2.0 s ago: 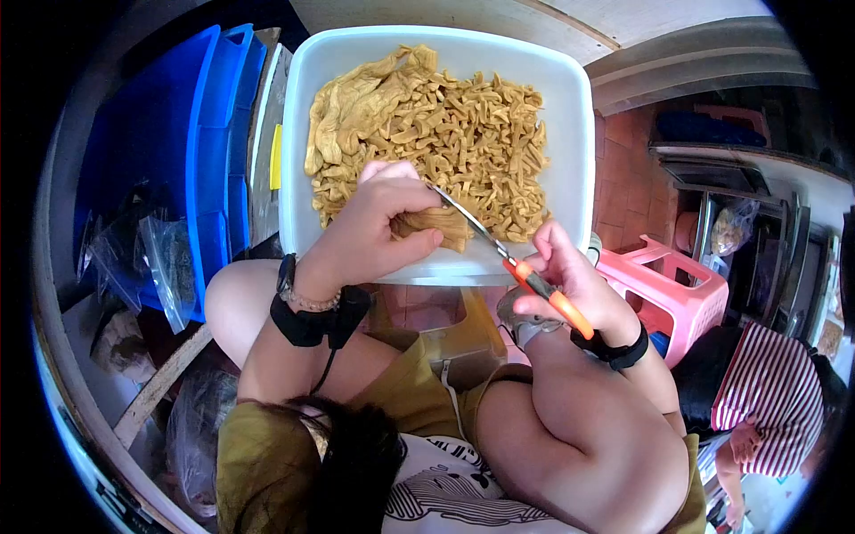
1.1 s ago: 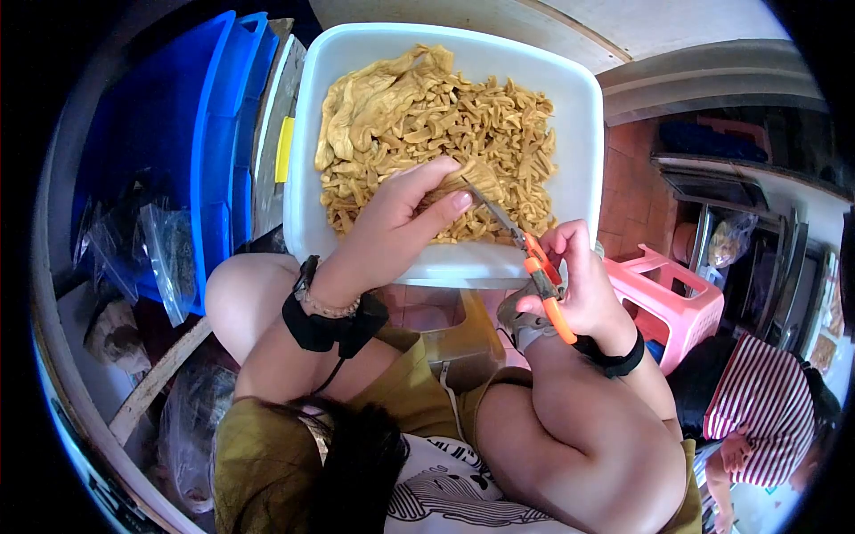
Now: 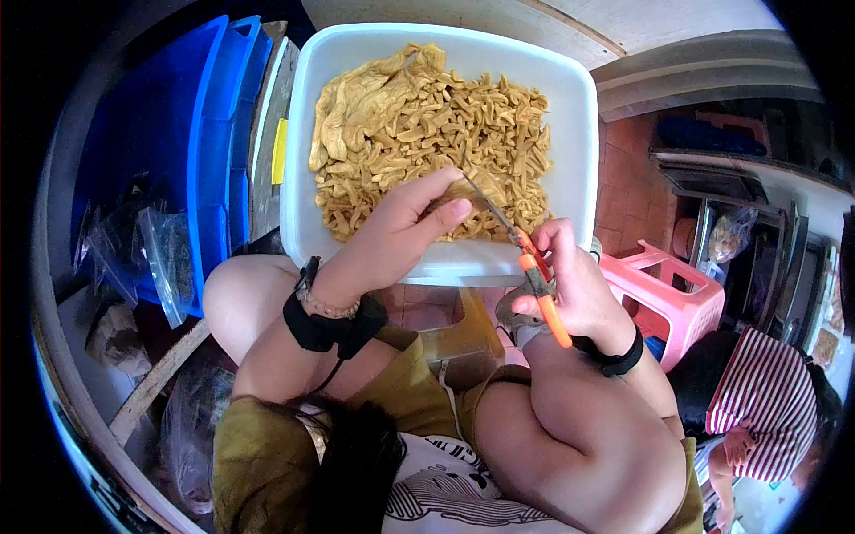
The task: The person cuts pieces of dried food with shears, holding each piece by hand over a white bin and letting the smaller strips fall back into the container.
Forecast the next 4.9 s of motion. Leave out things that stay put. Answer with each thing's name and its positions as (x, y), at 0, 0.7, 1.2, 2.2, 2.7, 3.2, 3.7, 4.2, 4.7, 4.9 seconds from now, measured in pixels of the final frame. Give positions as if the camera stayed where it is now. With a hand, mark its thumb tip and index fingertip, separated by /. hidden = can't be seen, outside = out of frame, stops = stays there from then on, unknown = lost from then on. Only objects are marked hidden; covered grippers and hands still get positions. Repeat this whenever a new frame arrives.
orange-handled shears: (524, 246) (520, 243) (513, 243) (518, 242) (527, 252) (528, 242) (519, 254) (517, 255) (548, 217) (550, 227)
tan dried food piece: (462, 195) (440, 179) (414, 173) (434, 184) (465, 213) (441, 178) (425, 182) (436, 206) (447, 222) (449, 222)
left hand: (466, 199)/(466, 184) (447, 184)/(436, 167) (420, 195)/(435, 168) (445, 199)/(431, 176) (449, 208)/(457, 196) (429, 165)/(436, 183) (401, 152)/(421, 175) (421, 171)/(435, 203) (438, 190)/(415, 220) (440, 204)/(419, 228)
right hand: (505, 307)/(543, 243) (504, 291)/(555, 245) (494, 288)/(539, 241) (504, 282)/(555, 247) (502, 297)/(537, 242) (508, 270)/(547, 239) (514, 308)/(544, 249) (515, 310)/(538, 248) (530, 239)/(559, 216) (535, 255)/(573, 221)

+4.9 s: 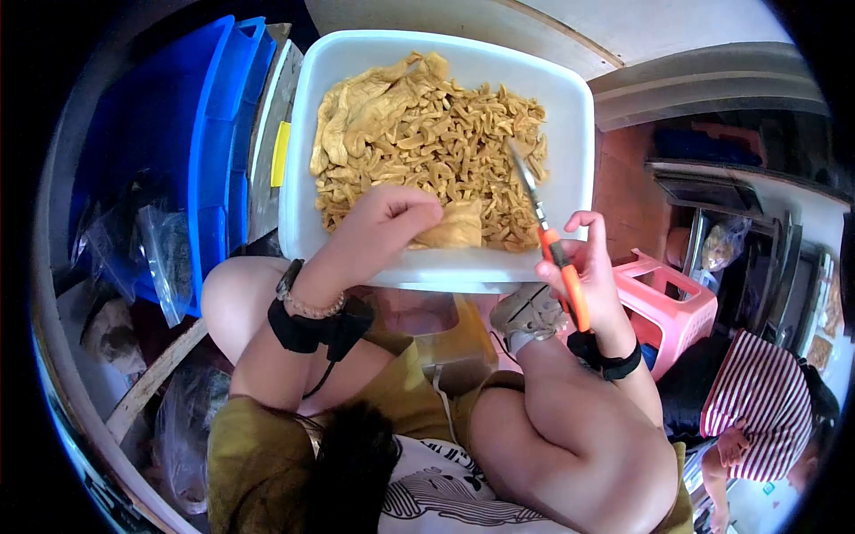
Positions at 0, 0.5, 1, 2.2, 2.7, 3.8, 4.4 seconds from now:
orange-handled shears: (546, 234) (531, 245) (521, 249) (512, 236) (507, 235) (517, 250) (510, 246)
tan dried food piece: (450, 227) (439, 157) (458, 202) (432, 176) (427, 174) (452, 199) (446, 214)
left hand: (442, 209)/(421, 232) (433, 166)/(433, 169) (465, 207)/(448, 205) (435, 187)/(427, 168) (413, 181)/(430, 162) (466, 204)/(466, 199) (468, 224)/(455, 205)
right hand: (532, 261)/(569, 228) (504, 295)/(548, 218) (499, 298)/(534, 202) (498, 273)/(550, 236) (493, 268)/(550, 238) (486, 297)/(537, 237) (487, 287)/(539, 241)

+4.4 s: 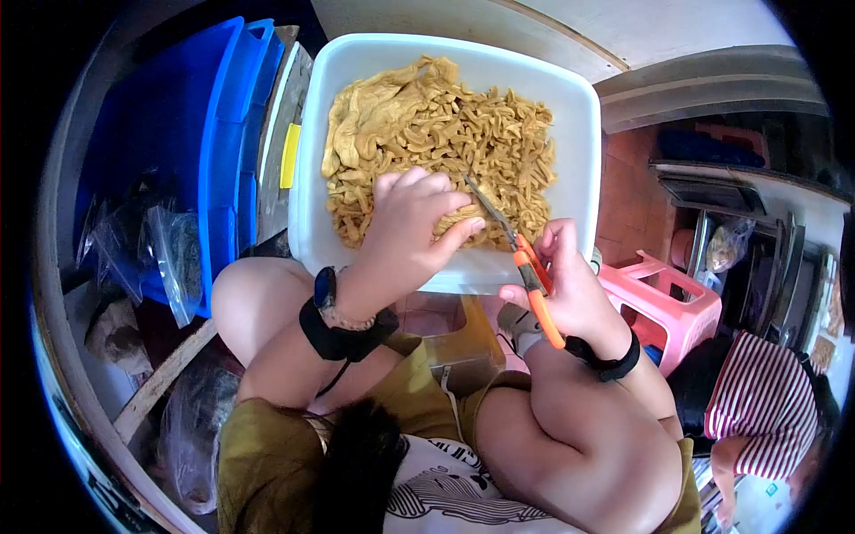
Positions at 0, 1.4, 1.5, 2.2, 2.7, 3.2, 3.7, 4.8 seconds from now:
tan dried food piece: (458, 218) (443, 179) (447, 172) (446, 182) (445, 186) (454, 194) (479, 226) (454, 193)
left hand: (480, 227)/(467, 208) (444, 188)/(435, 166) (440, 183)/(430, 161) (453, 182)/(452, 177) (463, 193)/(455, 189) (466, 200)/(455, 196) (485, 226)/(468, 220) (473, 201)/(462, 192)
right hand: (497, 289)/(548, 244) (511, 282)/(561, 250) (516, 278)/(567, 247) (505, 301)/(553, 245) (504, 294)/(547, 248) (507, 286)/(553, 246) (498, 284)/(546, 244) (505, 296)/(553, 245)

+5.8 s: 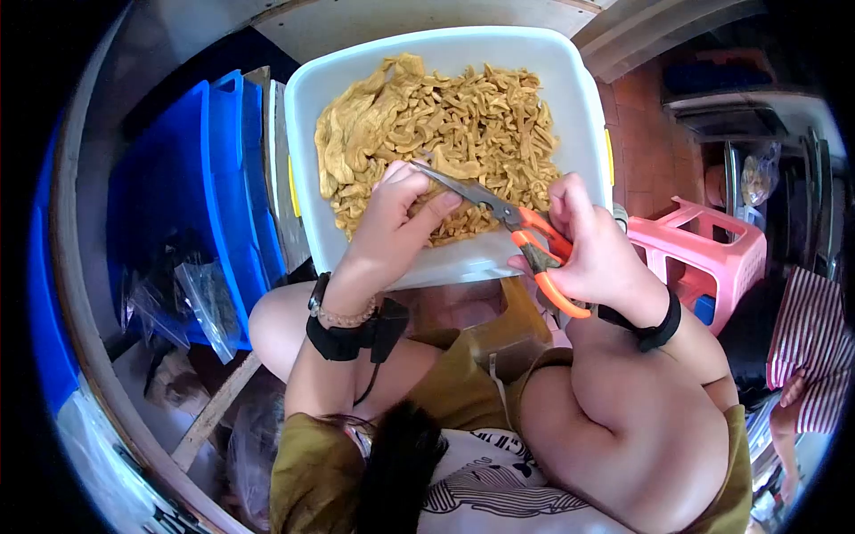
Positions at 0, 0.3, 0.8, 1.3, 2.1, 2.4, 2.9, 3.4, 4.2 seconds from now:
orange-handled shears: (516, 220) (515, 219) (513, 220) (536, 197) (519, 222) (524, 223) (521, 221) (514, 220) (529, 219)
tan dried food piece: (430, 195) (432, 197) (449, 201) (452, 190) (447, 191) (408, 183) (413, 185) (427, 190) (392, 175)
left hand: (457, 198)/(455, 189) (460, 197)/(450, 194) (461, 204)/(443, 207) (459, 203)/(455, 202) (461, 205)/(450, 195) (430, 192)/(419, 177) (433, 198)/(423, 181) (447, 213)/(448, 194) (407, 187)/(397, 168)
right hand: (519, 256)/(559, 207) (527, 246)/(553, 206) (527, 249)/(553, 212) (528, 234)/(575, 196) (515, 281)/(550, 213) (530, 264)/(567, 211) (551, 250)/(567, 204) (537, 256)/(556, 197) (536, 254)/(577, 211)

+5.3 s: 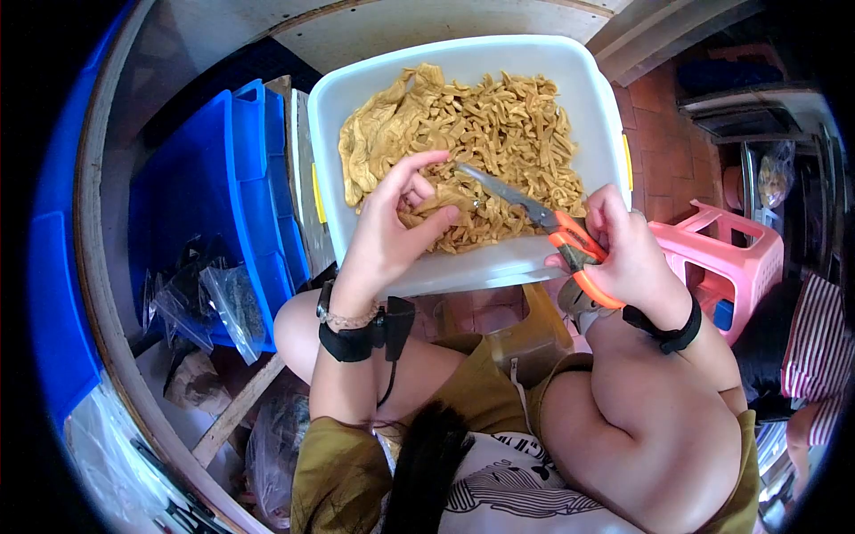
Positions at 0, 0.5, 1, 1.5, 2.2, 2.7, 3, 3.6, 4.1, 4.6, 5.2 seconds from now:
orange-handled shears: (550, 222) (556, 189) (500, 200) (572, 152) (545, 183) (536, 257) (562, 196) (550, 216) (546, 227) (536, 236) (527, 243)
tan dried food piece: (436, 200) (484, 208) (473, 204) (523, 216) (511, 200) (395, 160) (416, 174) (444, 192) (448, 184) (489, 217) (478, 245)
left hand: (454, 214)/(446, 163) (472, 186)/(454, 180) (479, 202)/(461, 197) (487, 190)/(485, 188) (510, 215)/(500, 194) (380, 162)/(400, 142) (417, 177)/(419, 151) (459, 207)/(473, 200) (463, 207)/(478, 209) (493, 242)/(497, 243) (490, 246)/(491, 245)
right hand: (550, 260)/(595, 215) (531, 233)/(576, 184) (527, 230)/(560, 201) (543, 213)/(551, 171) (540, 223)/(571, 196) (556, 260)/(571, 214) (541, 262)/(568, 196) (543, 266)/(579, 196) (539, 277)/(581, 218) (524, 296)/(556, 216) (521, 292)/(561, 226)

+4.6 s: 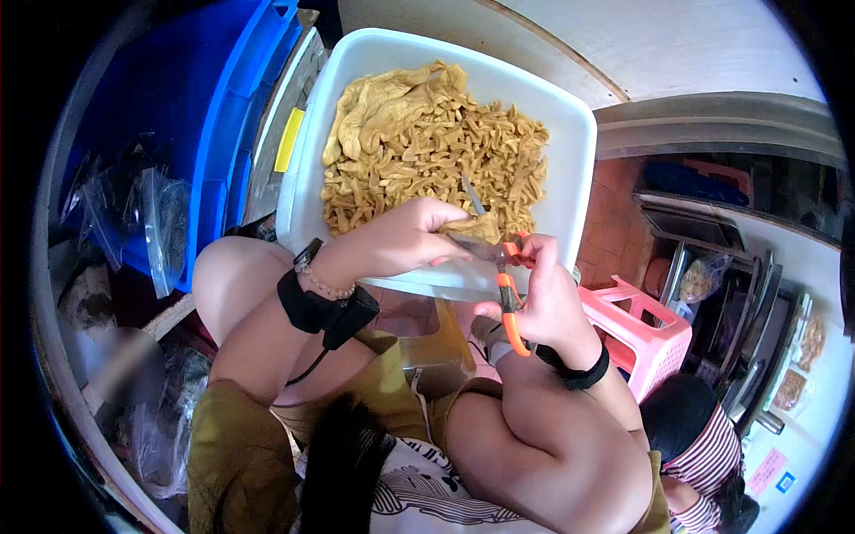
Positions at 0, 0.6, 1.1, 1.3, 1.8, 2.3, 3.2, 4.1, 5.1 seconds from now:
orange-handled shears: (502, 259) (493, 262) (516, 257) (511, 258) (506, 258) (500, 258) (508, 261) (523, 262) (502, 260)
tan dried food piece: (472, 227) (454, 249) (445, 172) (453, 184) (467, 210) (462, 221) (455, 216) (451, 181) (429, 198)
left hand: (469, 251)/(468, 253) (468, 254)/(463, 253) (454, 186)/(449, 185) (457, 200)/(452, 198) (467, 235)/(472, 215) (469, 248)/(471, 227) (465, 214)/(460, 213) (457, 184)/(463, 183) (452, 216)/(423, 159)
right hand: (473, 309)/(526, 248) (474, 305)/(529, 258) (490, 296)/(547, 251) (485, 302)/(540, 252) (480, 303)/(538, 253) (479, 297)/(536, 253) (485, 299)/(536, 259) (491, 313)/(545, 259) (482, 304)/(538, 264)

